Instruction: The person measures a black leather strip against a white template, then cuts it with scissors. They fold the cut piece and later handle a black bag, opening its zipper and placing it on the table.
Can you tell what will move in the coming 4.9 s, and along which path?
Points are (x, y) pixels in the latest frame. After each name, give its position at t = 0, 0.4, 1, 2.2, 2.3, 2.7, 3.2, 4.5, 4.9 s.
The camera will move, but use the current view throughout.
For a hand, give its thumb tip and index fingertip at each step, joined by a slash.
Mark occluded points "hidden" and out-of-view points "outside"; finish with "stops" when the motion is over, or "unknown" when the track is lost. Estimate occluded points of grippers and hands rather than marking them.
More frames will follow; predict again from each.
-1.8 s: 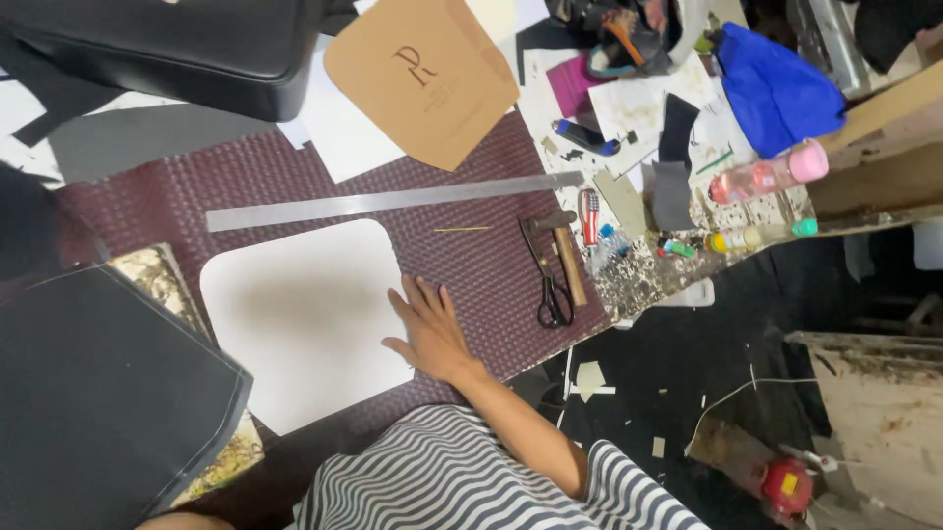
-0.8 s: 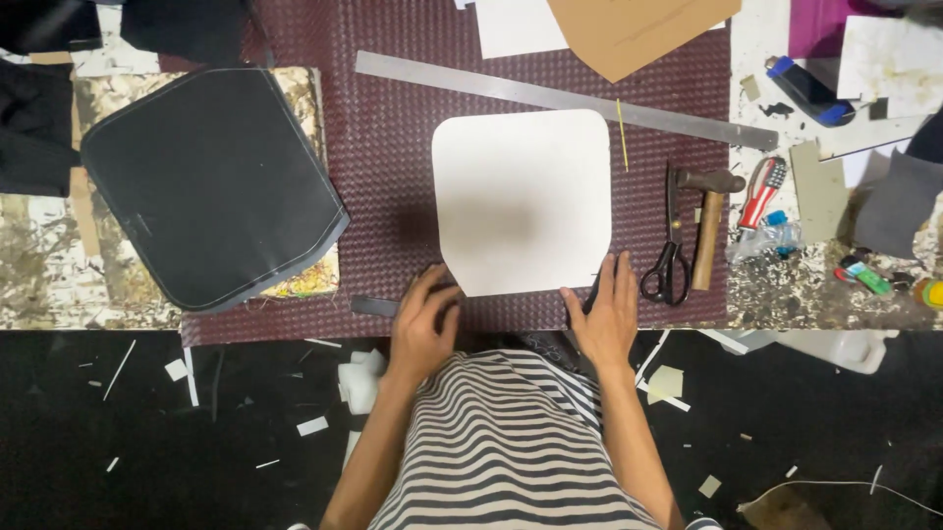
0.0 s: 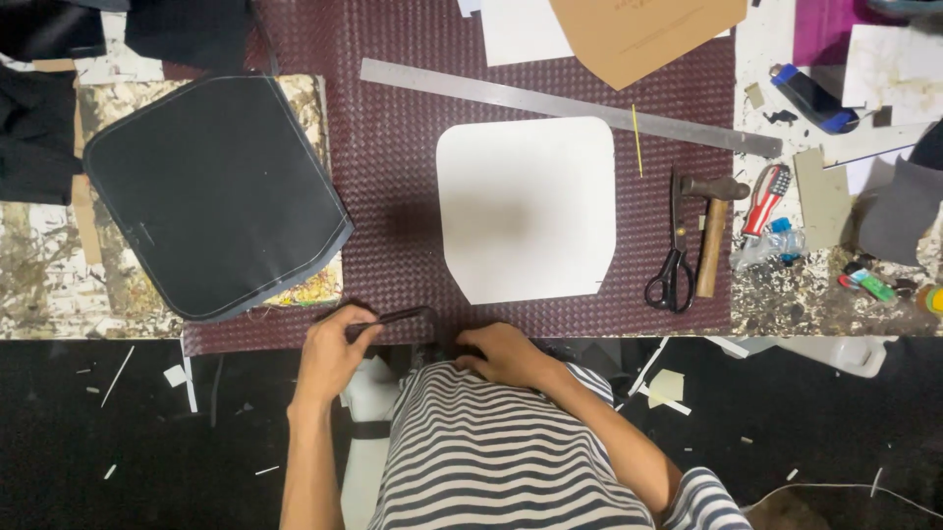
black leather strip: (430, 321) (449, 248) (485, 119) (454, 128) (456, 129) (460, 129) (535, 193) (548, 197) (546, 198)
white rounded template: (526, 209) (526, 209) (543, 191) (538, 234) (539, 236) (537, 236) (535, 243) stops
black leather offcut: (189, 32) (189, 32) (189, 32) (189, 32) (189, 32) (189, 32) (189, 32) outside outside
left hand: (382, 329)/(377, 322) (322, 268)/(303, 252) (498, 244)/(472, 192) (403, 207)/(392, 174) (404, 207)/(393, 175) (410, 207)/(399, 180) (501, 240)/(494, 211) (267, 39)/(209, 17) (192, 44)/(196, 29)
right hand: (456, 359)/(452, 348) (578, 246)/(583, 251) (560, 235)/(614, 196) (563, 265)/(581, 226) (565, 266)/(583, 225) (567, 254)/(584, 224) (546, 177)/(525, 176) (571, 188)/(561, 202) (575, 188)/(565, 201)

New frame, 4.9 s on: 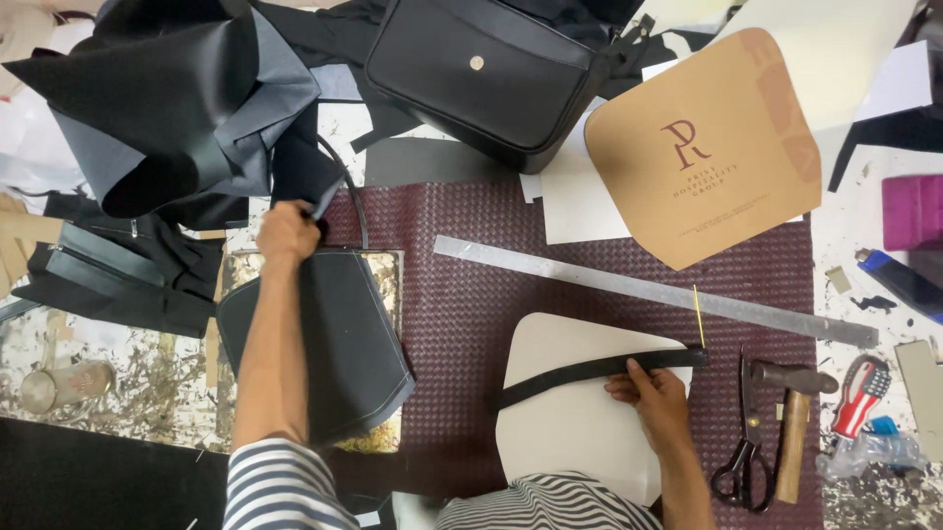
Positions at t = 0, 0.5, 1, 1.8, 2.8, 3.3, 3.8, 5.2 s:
black leather strip: (600, 367) (597, 366) (597, 365) (594, 369) (609, 382) (596, 380) (577, 362) (562, 359)
black leather offcut: (302, 174) (203, 146) (363, 173) stops
left hand: (308, 223)/(313, 208) (155, 130)/(156, 125) (473, 262)/(475, 235) (506, 401)/(507, 382) (521, 413)/(517, 394) (501, 403)/(505, 385) (473, 371)/(458, 349) (450, 356)/(434, 344)
right hand: (630, 361)/(620, 369) (628, 360)/(619, 368) (631, 359)/(618, 371) (628, 364)/(625, 373) (655, 376)/(653, 387) (674, 372)/(675, 388) (689, 378)/(702, 388) (695, 380)/(694, 381)

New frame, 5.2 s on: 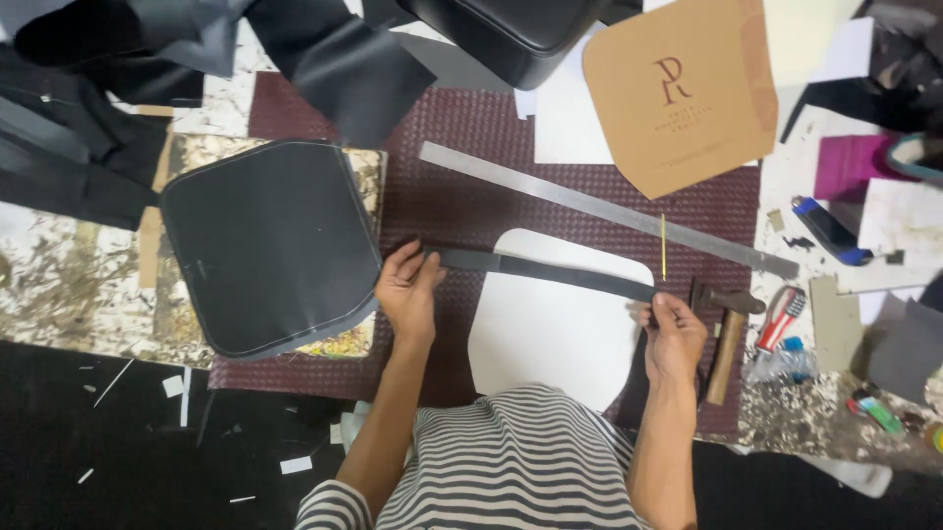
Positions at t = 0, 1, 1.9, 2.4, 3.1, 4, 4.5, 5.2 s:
left hand: (435, 257)/(417, 245) (531, 305)/(535, 269) (536, 299)/(532, 271) (554, 324)/(541, 275) stops
right hand: (657, 297)/(657, 297) (531, 307)/(536, 274) (579, 315)/(578, 287) (580, 312)/(579, 284) (581, 308)/(587, 278) (586, 308)/(591, 277) (561, 312)/(559, 275) (567, 301)/(571, 260)

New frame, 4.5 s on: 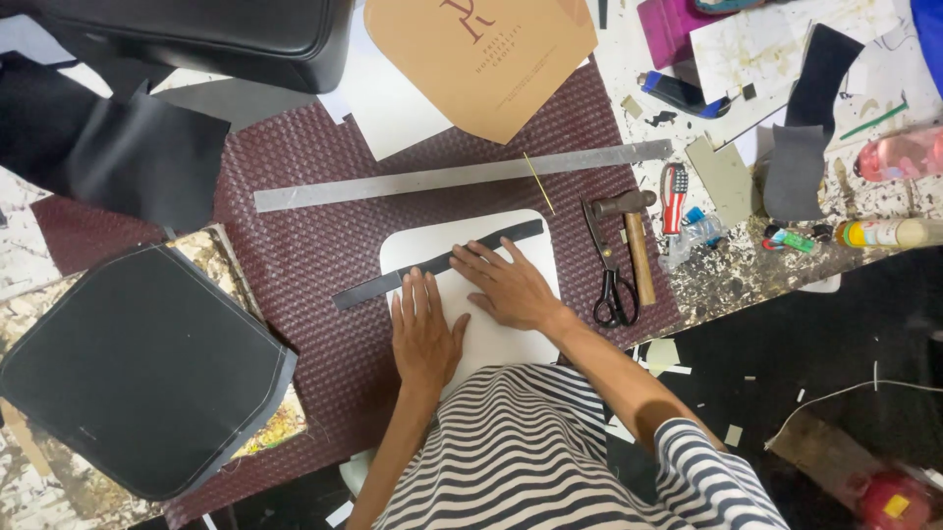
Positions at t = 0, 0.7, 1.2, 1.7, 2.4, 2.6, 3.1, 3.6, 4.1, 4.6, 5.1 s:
black leather strip: (439, 262) (439, 257) (441, 258) (442, 259) (446, 257) (449, 259) (448, 260) (441, 255) (440, 253) (428, 229) (389, 187)
stained white booklet: (759, 56) (759, 56) (759, 56) (759, 56) (759, 56) (759, 56) (759, 56) (759, 56) (759, 56) (759, 56) (860, 4)
left hand: (470, 312)/(430, 275) (471, 305)/(427, 272) (470, 307)/(430, 272) (467, 311)/(430, 275) (474, 314)/(431, 278) (477, 312)/(432, 278) (466, 319)/(431, 271) (461, 317)/(428, 268) (462, 313)/(429, 264) (458, 280)/(423, 236) (413, 234)/(378, 199)
right hand: (469, 297)/(451, 262) (471, 283)/(455, 243) (471, 274)/(463, 236) (491, 271)/(479, 234) (490, 264)/(496, 221) (493, 259)/(500, 219) (655, 231)/(673, 216) (798, 206)/(800, 211) (805, 213)/(807, 221) (746, 104)/(753, 113) (901, 40)/(897, 39)

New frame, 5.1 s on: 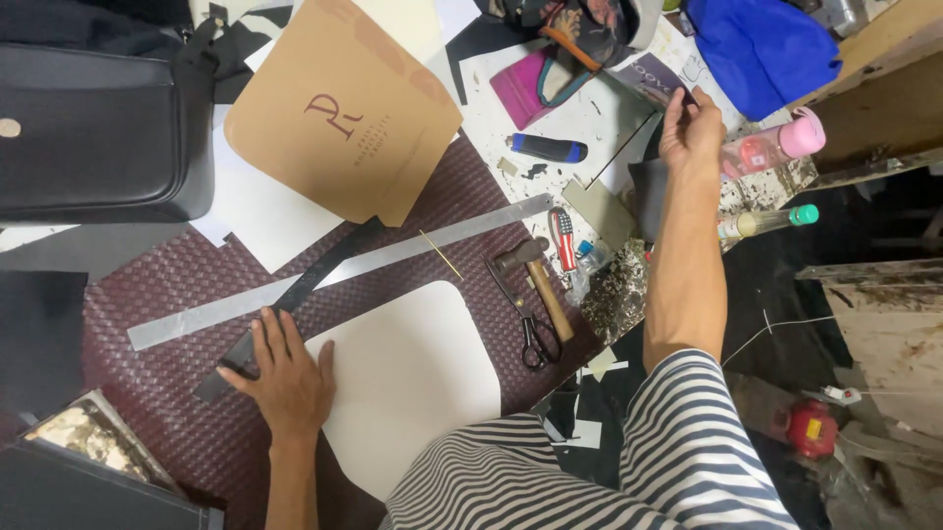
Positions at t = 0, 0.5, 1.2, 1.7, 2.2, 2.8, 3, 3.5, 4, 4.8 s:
black leather strip: (292, 299) (296, 308) (315, 287) (316, 286) (322, 278) (317, 290) (317, 288) (314, 287) (311, 293) hidden
brown cardboard template with logo: (343, 115) (343, 115) (343, 115) (343, 115) (343, 115) (343, 115) (343, 115) (343, 124) (376, 170) (345, 365)
dark floral fabric bag: (567, 37) (567, 37) hidden hidden outside outside outside outside stops
stained white booklet: (656, 74) (608, 125) (601, 115) stops
cream pattern sheet: (405, 26) (405, 26) (405, 26) (405, 26) (405, 26) (405, 26) (405, 26) outside (423, 31) (387, 211)
left hand: (328, 338)/(282, 314) (332, 347)/(289, 326) (336, 341)/(292, 318) (333, 340)/(291, 320) (335, 338)/(291, 317) (337, 344)/(292, 323) (336, 343)/(292, 321) (333, 342)/(289, 322) (334, 346)/(289, 323) (299, 386)/(291, 363)
right hand: (693, 92)/(691, 90) (615, 155)/(640, 142) unknown

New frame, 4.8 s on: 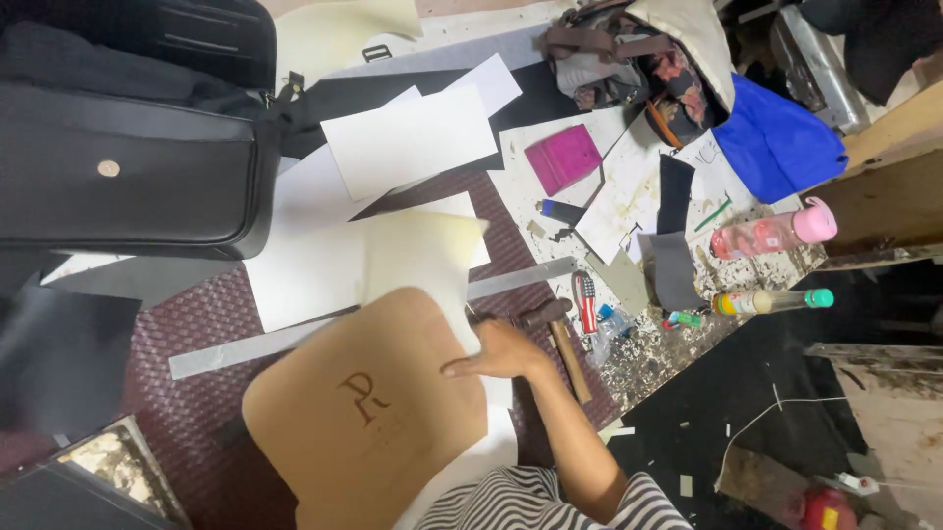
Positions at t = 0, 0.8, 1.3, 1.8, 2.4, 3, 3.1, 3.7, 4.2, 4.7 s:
brown cardboard template with logo: (368, 409) (399, 400) stops
cream pattern sheet: (423, 262) (422, 244) (422, 244) (422, 244) (422, 244) (455, 283) (458, 291) (501, 115) (476, 158) (476, 158)
bunch of white paper patterns: (401, 144) (401, 144) (408, 144) (384, 190) (348, 258) (347, 269) (345, 270) (440, 62) (399, 90) (399, 90)
left hand: (315, 426)/(310, 401) (336, 410)/(335, 391) (346, 408)/(329, 374) (347, 407)/(331, 372) (343, 411)/(336, 380) (338, 403)/(322, 366) (335, 401)/(323, 366) (334, 401)/(320, 368) (330, 402)/(319, 366) (330, 407)/(317, 370)
right hand: (450, 356)/(467, 339) (386, 232)/(384, 191) (379, 162)/(366, 130) unknown

